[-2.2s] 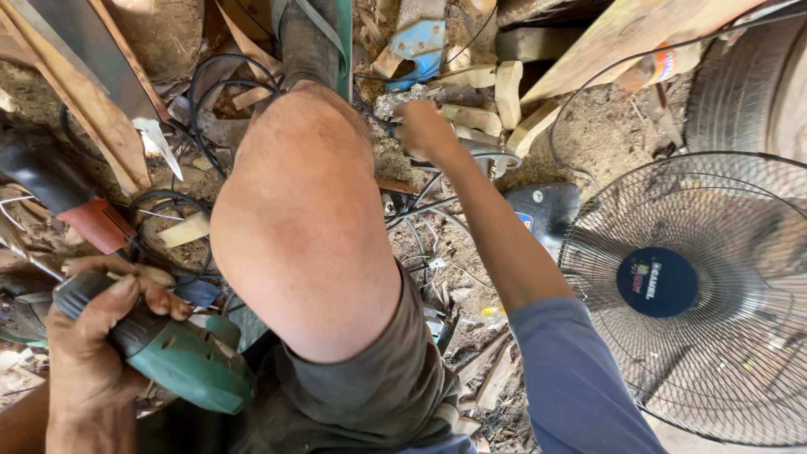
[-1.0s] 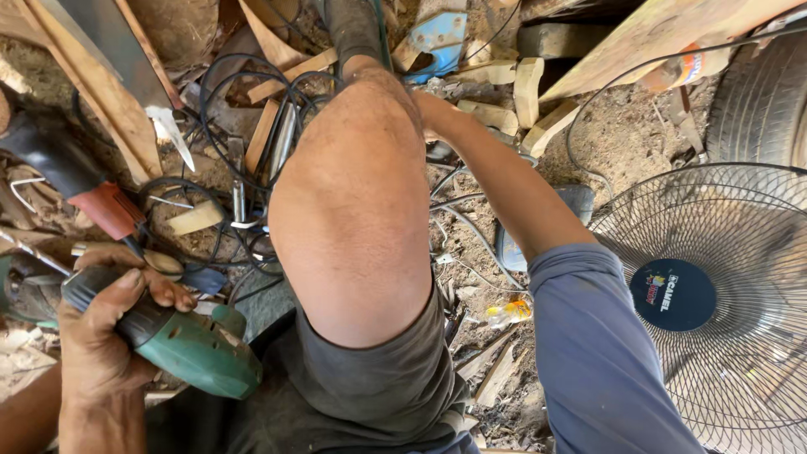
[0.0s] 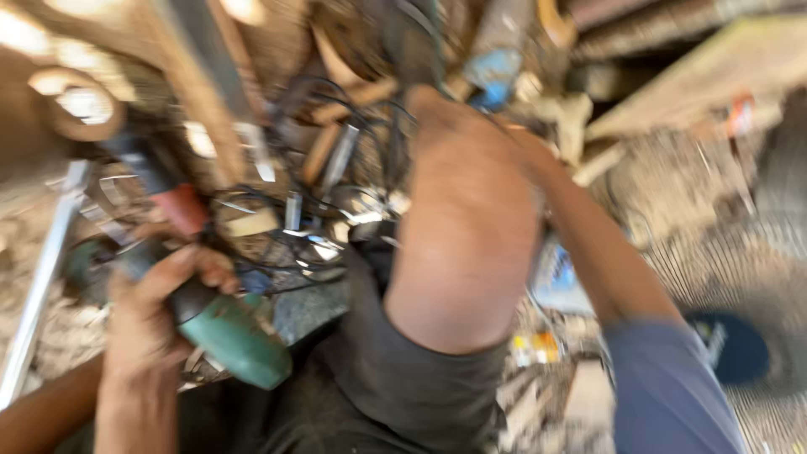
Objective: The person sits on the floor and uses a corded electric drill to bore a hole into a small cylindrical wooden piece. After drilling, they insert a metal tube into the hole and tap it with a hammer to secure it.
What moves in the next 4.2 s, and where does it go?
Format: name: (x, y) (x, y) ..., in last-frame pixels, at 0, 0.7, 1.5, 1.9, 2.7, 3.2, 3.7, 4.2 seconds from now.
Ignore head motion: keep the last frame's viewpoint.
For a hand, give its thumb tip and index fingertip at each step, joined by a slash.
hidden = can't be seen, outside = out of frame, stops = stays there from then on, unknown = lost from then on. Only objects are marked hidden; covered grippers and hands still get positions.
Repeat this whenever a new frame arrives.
green corded electric drill: (217, 325) (120, 356) (125, 363) (121, 393) (109, 419) (101, 384) (190, 351) hidden
thin silver drill bit: (103, 223) outside outside outside outside outside (10, 267) hidden
hand saw with blue handle: (502, 38) (502, 38) (502, 38) (502, 38) (502, 38) (502, 38) (502, 38) outside
left hand: (191, 246)/(178, 222) outside/(1, 306) outside outside outside outside (81, 249)/(120, 275) (217, 168)/(247, 196)
right hand: (575, 81)/(576, 68) (165, 396)/(146, 347) (170, 386)/(165, 353) (174, 404)/(139, 364) (173, 418)/(93, 368) (162, 435)/(74, 349) (582, 17)/outside (489, 46)/(498, 37)

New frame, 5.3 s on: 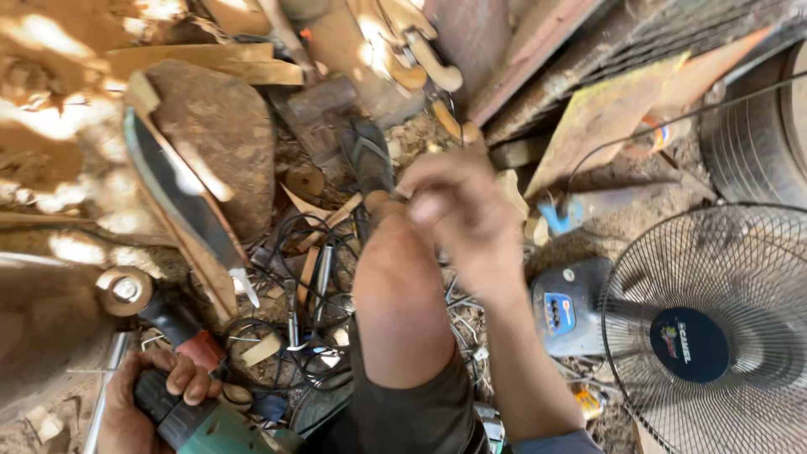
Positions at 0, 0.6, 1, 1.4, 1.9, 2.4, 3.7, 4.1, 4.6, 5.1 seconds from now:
green corded electric drill: (208, 426) (180, 427) (283, 243) (479, 110) (563, 118) (563, 150) outside outside outside outside
thin silver drill bit: (88, 371) (20, 447) (161, 304) (266, 198) (343, 120) (343, 120) hidden hidden hidden hidden
left hand: (129, 355)/(162, 371) (62, 403)/(96, 385) (216, 243)/(226, 245) (330, 162)/(327, 164) (401, 71)/(406, 67) (396, 73)/(398, 69) outside outside outside outside
right hand: (426, 213)/(424, 188) outside/(196, 451) (297, 284)/(293, 254) (437, 166)/(458, 117) (504, 166)/(512, 142) (518, 179)/(516, 167) outside outside outside outside

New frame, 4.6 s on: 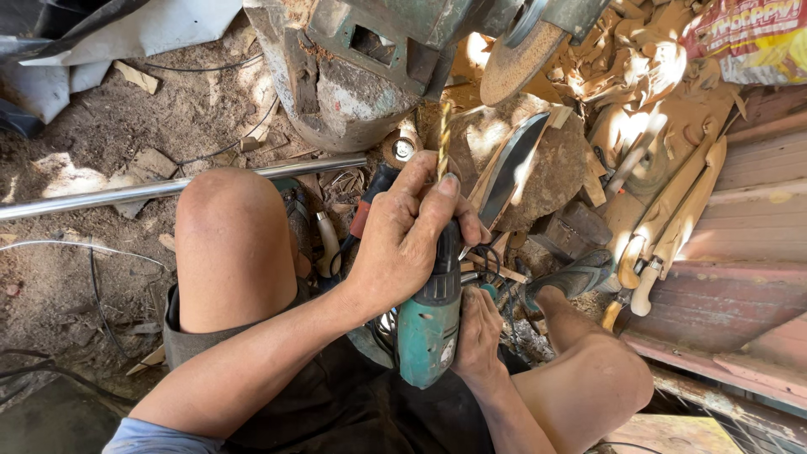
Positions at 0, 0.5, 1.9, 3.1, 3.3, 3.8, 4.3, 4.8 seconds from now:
green corded electric drill: (429, 322) (427, 319) (381, 323) (431, 346) (430, 339) (411, 429) (410, 434) (432, 293)
gold drill bit: (444, 139) (441, 135) (446, 203) (447, 219) (454, 211) (532, 326) (466, 255) (402, 186)
left hand: (451, 180)/(464, 185) (439, 171)/(457, 181) (418, 288)/(409, 275) (460, 292)/(457, 294) (460, 276)/(459, 285) (477, 416)/(469, 410) (474, 406)/(472, 398) (441, 234)/(442, 242)
right hand: (424, 313)/(473, 293) (426, 311)/(458, 289) (421, 341)/(424, 306) (476, 340)/(484, 279) (439, 390)/(438, 321) (466, 366)/(468, 351) (467, 370)/(463, 352) (438, 327)/(424, 300)

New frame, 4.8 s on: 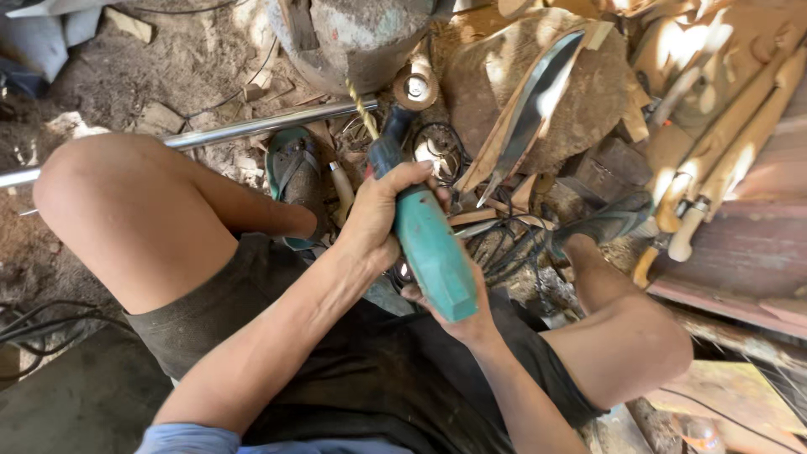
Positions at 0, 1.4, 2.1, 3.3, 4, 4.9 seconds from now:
green corded electric drill: (429, 240) (518, 238) (574, 219) (453, 261) (644, 262) (479, 260)
gold drill bit: (362, 110) (442, 114) outside (337, 57) (632, 150) (463, 153)
curved wooden handle with metal ferrule: (342, 189) (366, 153) outside outside (508, 165) (434, 91)
left hand: (429, 169)/(434, 179) (351, 148)/(357, 125) outside outside (520, 195)/(505, 163) (420, 78)/(439, 85)
right hand: (439, 276)/(426, 248) (488, 275)/(491, 235) (503, 265)/(524, 211) (430, 301)/(435, 281) (595, 277)/(606, 262) (454, 290)/(476, 270)

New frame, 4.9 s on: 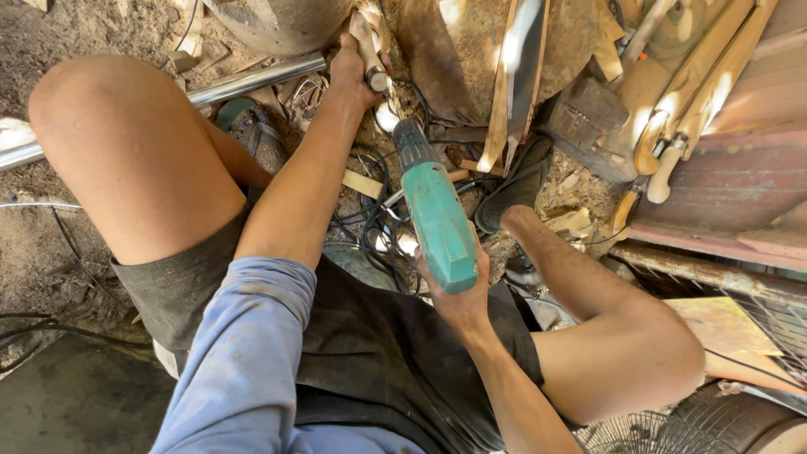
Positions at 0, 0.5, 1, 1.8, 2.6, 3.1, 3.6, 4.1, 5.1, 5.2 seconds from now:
green corded electric drill: (436, 214) (473, 222) (469, 231) (468, 235) (604, 217) (619, 190) (600, 184) (590, 179) (499, 224) (488, 231)
gold drill bit: (395, 100) (441, 106) (446, 105) (443, 110) (588, 83) (606, 60) (577, 63) (563, 72) (478, 85) (464, 99)
curved wooden handle with metal ferrule: (367, 48) (412, 63) (427, 51) (427, 57) (462, 58) (572, 7) (570, 11) (589, 17) (433, 44) (434, 42)
left hand: (344, 33)/(368, 38) (399, 35)/(420, 48) (404, 26)/(431, 37) (408, 28)/(432, 42) (447, 34)/(462, 34) (551, 32)/outside (537, 47)/outside (548, 79)/outside (413, 21)/(437, 30) (415, 26)/(439, 33)
right hand: (417, 252)/(436, 226) (446, 257)/(455, 244) (441, 265)/(459, 253) (441, 267)/(454, 257) (546, 234)/(564, 216) (567, 200)/(585, 182) (548, 198)/(563, 179) (541, 198)/(555, 180) (465, 256)/(473, 240) (456, 262)/(463, 248)

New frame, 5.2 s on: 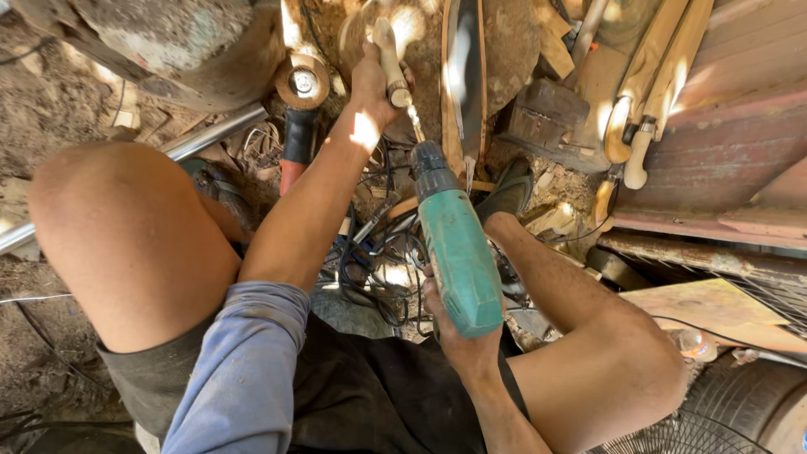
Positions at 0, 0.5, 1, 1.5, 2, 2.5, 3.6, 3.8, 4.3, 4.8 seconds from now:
green corded electric drill: (456, 250) (452, 257) (443, 258) (446, 259) (445, 259) (439, 259) (460, 254) (444, 260) (459, 266) (439, 259)
gold drill bit: (415, 122) (409, 132) (404, 136) (405, 137) (407, 137) (404, 138) (399, 134) (402, 142) (413, 134) (400, 138)
curved wooden handle with metal ferrule: (391, 61) (395, 69) (395, 76) (396, 79) (397, 80) (397, 81) (389, 79) stops
left hand: (369, 47)/(395, 51) (372, 49)/(400, 58) (392, 46)/(405, 62) (403, 56)/(407, 65) (404, 59)/(407, 67) (402, 59)/(405, 68) (399, 58)/(406, 64) (402, 63)/(406, 69) (395, 58)/(401, 63) (399, 64)/(402, 67)

